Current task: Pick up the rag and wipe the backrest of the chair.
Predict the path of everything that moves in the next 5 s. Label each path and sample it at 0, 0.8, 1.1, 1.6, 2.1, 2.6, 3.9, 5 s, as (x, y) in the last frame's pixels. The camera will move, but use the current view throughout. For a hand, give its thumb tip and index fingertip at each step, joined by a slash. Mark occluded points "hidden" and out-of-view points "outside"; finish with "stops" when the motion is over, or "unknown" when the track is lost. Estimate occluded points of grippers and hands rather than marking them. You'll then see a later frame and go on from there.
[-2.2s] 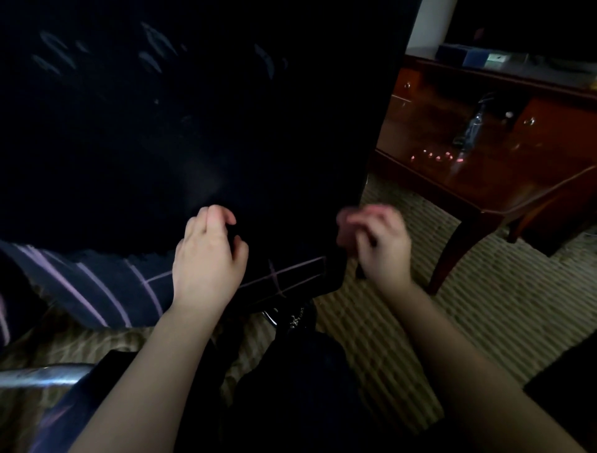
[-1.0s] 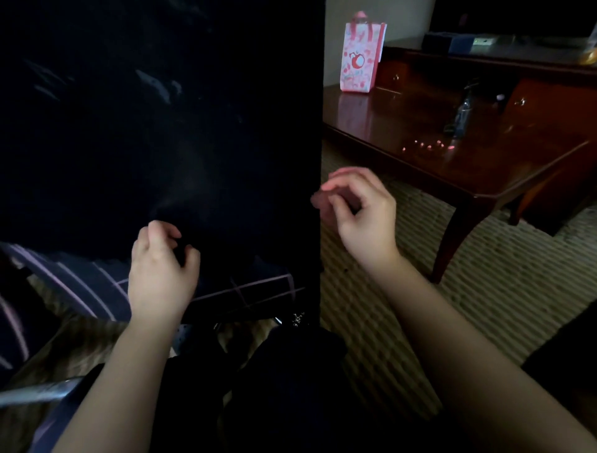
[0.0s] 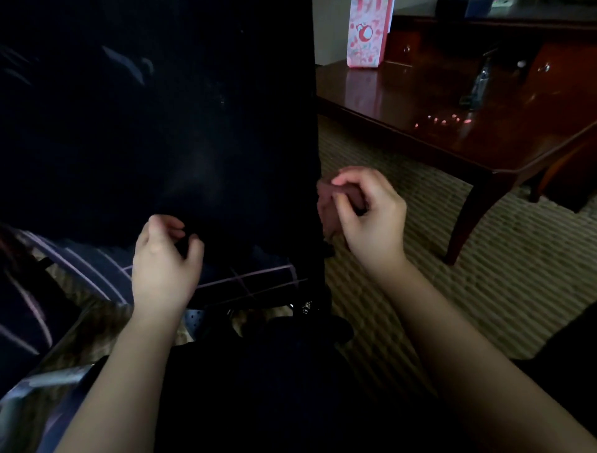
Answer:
reddish-pink rag: (330, 205) (306, 273) (304, 205) (303, 202) (301, 202) (293, 214) (284, 255) (271, 262)
black swivel chair with pink stripes: (173, 154) (167, 157) (177, 165) (181, 166) (187, 167) (190, 165) (201, 149) (202, 161)
left hand: (193, 237)/(179, 227) (217, 251)/(214, 231) (196, 244)/(188, 234) (179, 245)/(170, 237) (131, 251)/(124, 244) (83, 284)/(77, 277) (86, 277)/(78, 276) (107, 272)/(95, 276)
right hand: (344, 192)/(339, 180) (312, 280)/(305, 266) (315, 198)/(312, 182) (315, 191)/(308, 178) (315, 190)/(306, 183) (303, 195)/(294, 188) (295, 245)/(287, 237) (276, 249)/(278, 238)

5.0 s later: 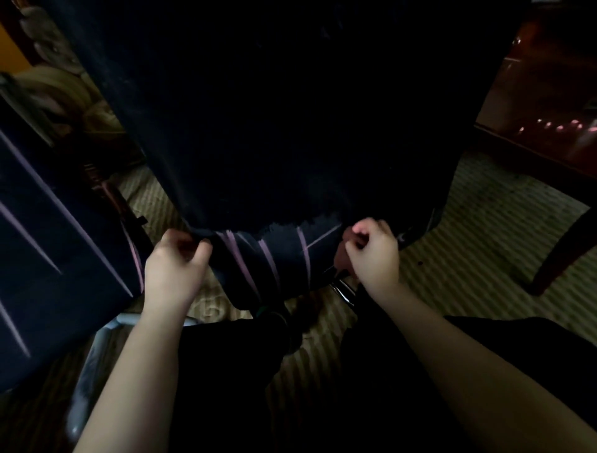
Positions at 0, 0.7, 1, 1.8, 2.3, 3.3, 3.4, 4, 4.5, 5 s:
reddish-pink rag: (344, 255) (325, 219) (327, 260) (305, 237) (295, 248) (270, 256) (274, 276) (265, 273) (247, 270) (249, 289)
black swivel chair with pink stripes: (298, 145) (300, 149) (306, 146) (306, 156) (310, 160) (314, 161) (316, 161) (318, 157) (321, 152) (324, 152)
left hand: (204, 237)/(193, 238) (208, 238)/(196, 241) (209, 237)/(198, 241) (213, 239)/(201, 242) (219, 241)/(207, 245) (227, 249)/(217, 249) (225, 250)/(218, 249) (222, 258)/(227, 250) (220, 258)/(235, 249) (205, 256)/(221, 245)
right hand: (352, 242)/(356, 232) (338, 203)/(335, 192) (335, 247)/(332, 238) (314, 215)/(307, 208) (304, 222)/(298, 213) (282, 229)/(276, 222) (282, 263)/(273, 257) (270, 258)/(263, 252) (256, 252)/(246, 239) (250, 274)/(243, 265)

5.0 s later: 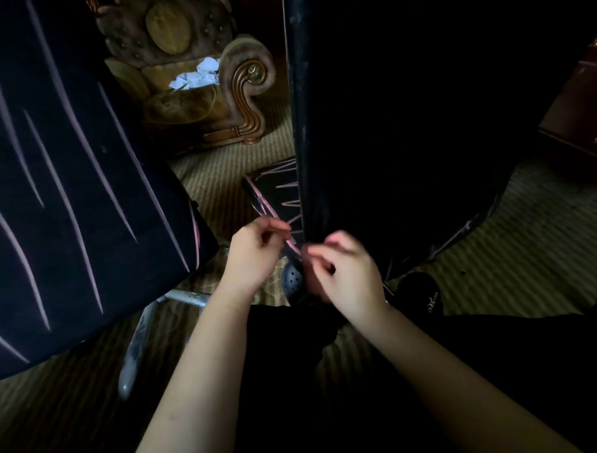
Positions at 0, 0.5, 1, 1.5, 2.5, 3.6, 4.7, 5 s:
reddish-pink rag: (313, 273) (331, 301) (323, 303) (328, 312) (340, 288) (353, 302) (350, 292) (341, 269)
black swivel chair with pink stripes: (401, 145) (397, 162) (391, 179) (389, 184) (382, 196) (376, 194) (366, 186) (360, 181)
left hand: (273, 238)/(289, 228) (305, 241)/(298, 234) (299, 233)/(298, 242) (304, 238)/(301, 243) (309, 250)/(297, 247) (293, 246)/(281, 266) (300, 247)/(299, 245) (294, 246)/(287, 241)
right hand: (314, 259)/(309, 249) (332, 303)/(325, 292) (322, 303)/(316, 297) (328, 314)/(322, 309) (345, 287)/(348, 281) (353, 296)/(355, 289) (354, 284)/(356, 278) (351, 263)/(353, 256)

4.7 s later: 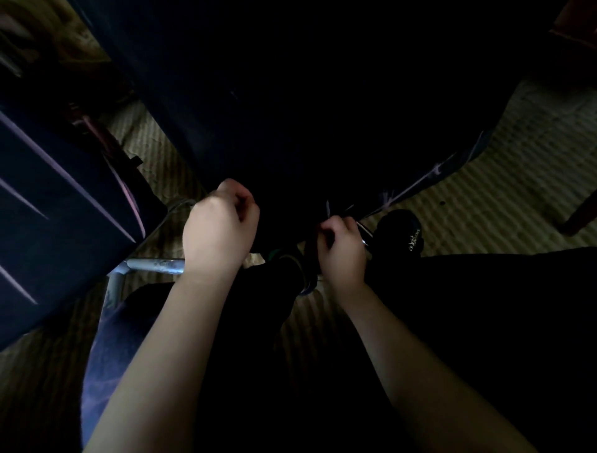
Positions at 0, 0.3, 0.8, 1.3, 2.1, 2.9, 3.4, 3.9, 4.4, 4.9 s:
reddish-pink rag: (319, 243) (304, 219) (304, 213) (308, 193) (326, 240) (333, 195) (347, 186) (367, 176) (402, 170) (433, 159)
black swivel chair with pink stripes: (322, 107) (315, 102) (307, 106) (307, 110) (304, 112) (303, 110) (295, 110) (301, 106) (311, 107) (324, 103)
left hand: (248, 199)/(247, 196) (241, 198)/(232, 193) (247, 196)/(238, 192) (244, 197)/(236, 191) (265, 206)/(264, 195) (255, 199)/(248, 186) (250, 194)/(238, 181) (319, 190)/(314, 171) (361, 195)/(355, 173) (370, 194)/(362, 168)
right hand: (323, 234)/(324, 226) (316, 211)/(317, 202) (320, 205)/(318, 198) (328, 180)/(330, 173) (341, 229)/(345, 221) (352, 188)/(357, 177) (369, 175)/(375, 164) (388, 168)/(392, 158) (419, 166)/(423, 159) (449, 154)/(454, 144)

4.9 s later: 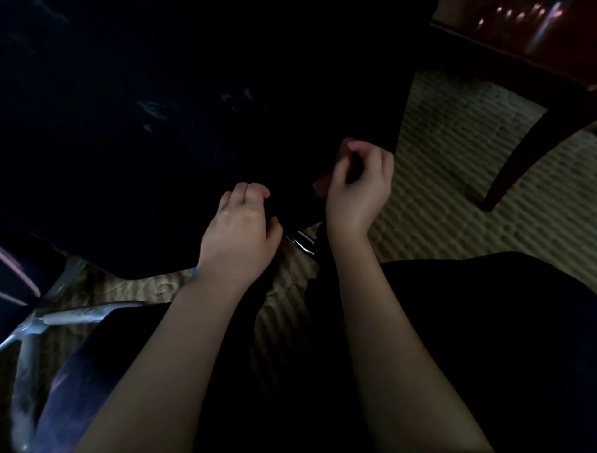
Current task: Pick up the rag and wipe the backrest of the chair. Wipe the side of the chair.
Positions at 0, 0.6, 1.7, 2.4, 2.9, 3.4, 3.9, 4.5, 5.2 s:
reddish-pink rag: (336, 170) (339, 136) (350, 183) (161, 159) outside hidden hidden hidden hidden
black swivel chair with pink stripes: (205, 126) (207, 115) (180, 102) outside outside outside outside hidden hidden
left hand: (275, 216)/(265, 189) (260, 215)/(253, 185) (208, 219)/(195, 203) (147, 215)/(143, 197) outside unknown
right hand: (349, 163)/(352, 153) (342, 152)/(353, 120) (353, 193)/(368, 175) (194, 186)/(158, 154) outside unknown

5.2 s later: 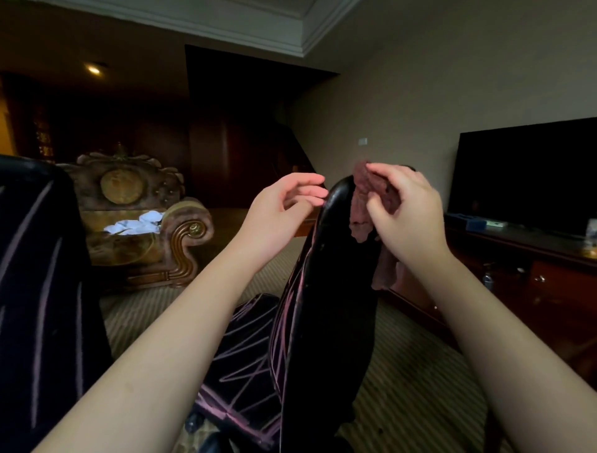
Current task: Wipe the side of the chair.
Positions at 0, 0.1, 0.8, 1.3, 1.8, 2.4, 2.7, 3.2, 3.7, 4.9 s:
reddish-pink rag: (369, 207) (376, 207) (387, 259) (395, 270) (401, 276) (396, 273) (409, 255) (404, 265) (386, 285) (386, 291)
black swivel chair with pink stripes: (322, 327) (327, 323) (345, 338) (348, 332) (356, 335) (354, 321) (357, 316) (357, 319) (346, 323) (339, 325)
left hand: (307, 201)/(323, 181) (324, 203)/(340, 183) (348, 268)/(356, 249) (359, 266)/(364, 248) (353, 310)/(357, 289) (364, 251)/(357, 248) (372, 250)/(364, 241) (368, 254)/(362, 249) (354, 258)/(352, 253) (347, 268)/(341, 263)
right hand: (376, 194)/(368, 166) (382, 193)/(374, 165) (387, 257)/(376, 234) (397, 267)/(384, 248) (412, 270)/(393, 248) (398, 279)/(382, 256) (415, 251)/(400, 224) (412, 265)/(393, 239) (392, 292)/(373, 265) (390, 280)/(373, 255)

